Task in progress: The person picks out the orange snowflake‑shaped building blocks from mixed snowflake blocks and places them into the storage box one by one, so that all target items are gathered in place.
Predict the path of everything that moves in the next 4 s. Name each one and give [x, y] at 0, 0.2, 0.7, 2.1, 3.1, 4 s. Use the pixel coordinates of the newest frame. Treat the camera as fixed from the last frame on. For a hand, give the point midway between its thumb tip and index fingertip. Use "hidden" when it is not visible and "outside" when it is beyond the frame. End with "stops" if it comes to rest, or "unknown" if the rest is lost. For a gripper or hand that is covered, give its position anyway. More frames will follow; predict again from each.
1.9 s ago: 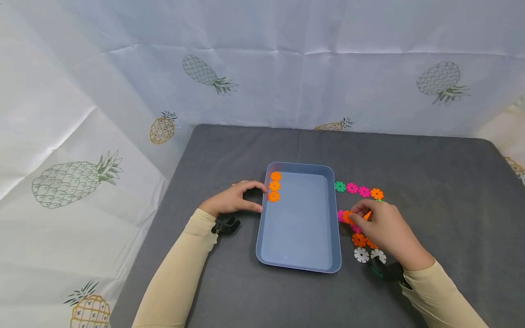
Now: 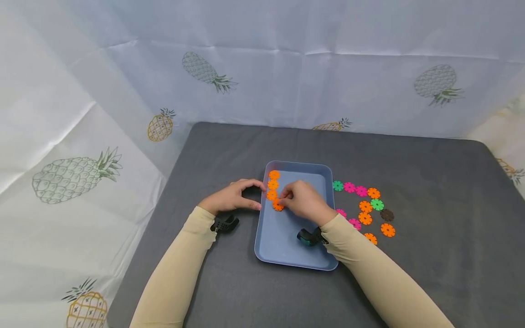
right hand: [280, 205] [276, 207] [273, 206] [276, 204] [282, 213] [312, 208]

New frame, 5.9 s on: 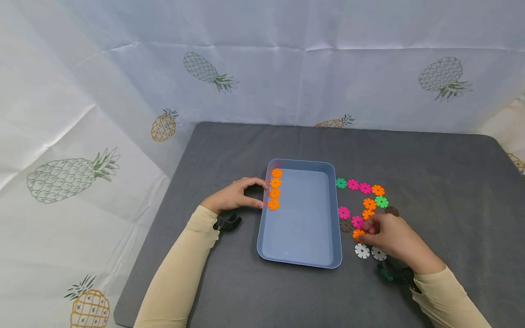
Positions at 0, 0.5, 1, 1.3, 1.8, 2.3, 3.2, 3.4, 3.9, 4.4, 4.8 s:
orange snowflake block: [358, 235] [358, 234] [358, 236] [356, 233] [352, 225] [346, 216] [319, 207] [312, 207] [297, 207] [286, 211] [278, 217]
right hand: [363, 241] [363, 242] [363, 240] [363, 238] [358, 229] [353, 219] [323, 210] [316, 209] [301, 210] [291, 213] [283, 219]

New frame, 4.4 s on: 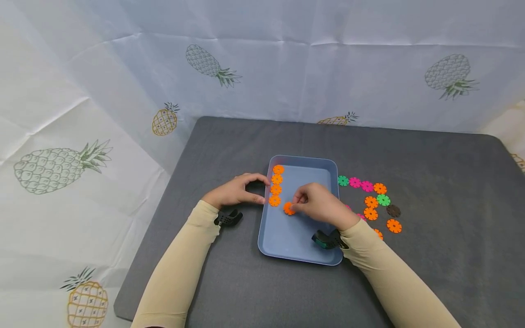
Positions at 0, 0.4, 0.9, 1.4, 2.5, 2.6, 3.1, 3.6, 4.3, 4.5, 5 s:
orange snowflake block: [290, 209] [281, 215] [277, 213] stops
right hand: [294, 211] [286, 217] [282, 214] [279, 213] [280, 212] [280, 212] [277, 213] [285, 214] [311, 212] [317, 211] [340, 205]

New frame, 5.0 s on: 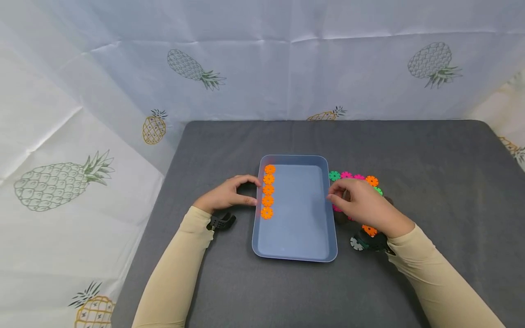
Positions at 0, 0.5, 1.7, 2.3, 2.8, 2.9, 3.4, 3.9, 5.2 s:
orange snowflake block: hidden hidden [363, 206] [361, 207] [351, 195] [347, 192] [326, 190] [306, 197] [285, 212]
right hand: [331, 201] [350, 202] [364, 209] [366, 208] [358, 196] [354, 194] [331, 193] [311, 199] [289, 213]

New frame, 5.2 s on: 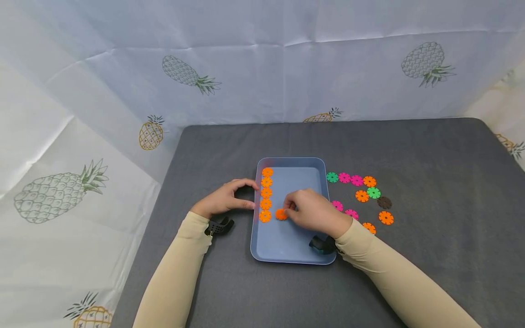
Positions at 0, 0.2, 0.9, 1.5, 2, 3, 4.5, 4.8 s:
orange snowflake block: [281, 214] [278, 218] [267, 229] stops
right hand: [286, 216] [282, 219] [274, 227] [273, 230] [273, 230] [270, 231] [292, 211] [304, 209]

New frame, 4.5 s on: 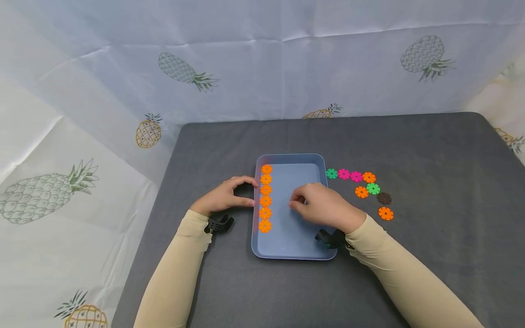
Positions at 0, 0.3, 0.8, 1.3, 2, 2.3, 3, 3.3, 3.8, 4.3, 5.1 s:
orange snowflake block: [362, 192] [362, 192] [362, 192] [362, 192] [362, 192] [362, 191] [360, 193] [359, 193] [353, 197] [348, 198] [344, 191]
right hand: [292, 208] [304, 206] [325, 203] [343, 198] [361, 196] [363, 192] [361, 195] [359, 195] [358, 197] [354, 198] [351, 191]

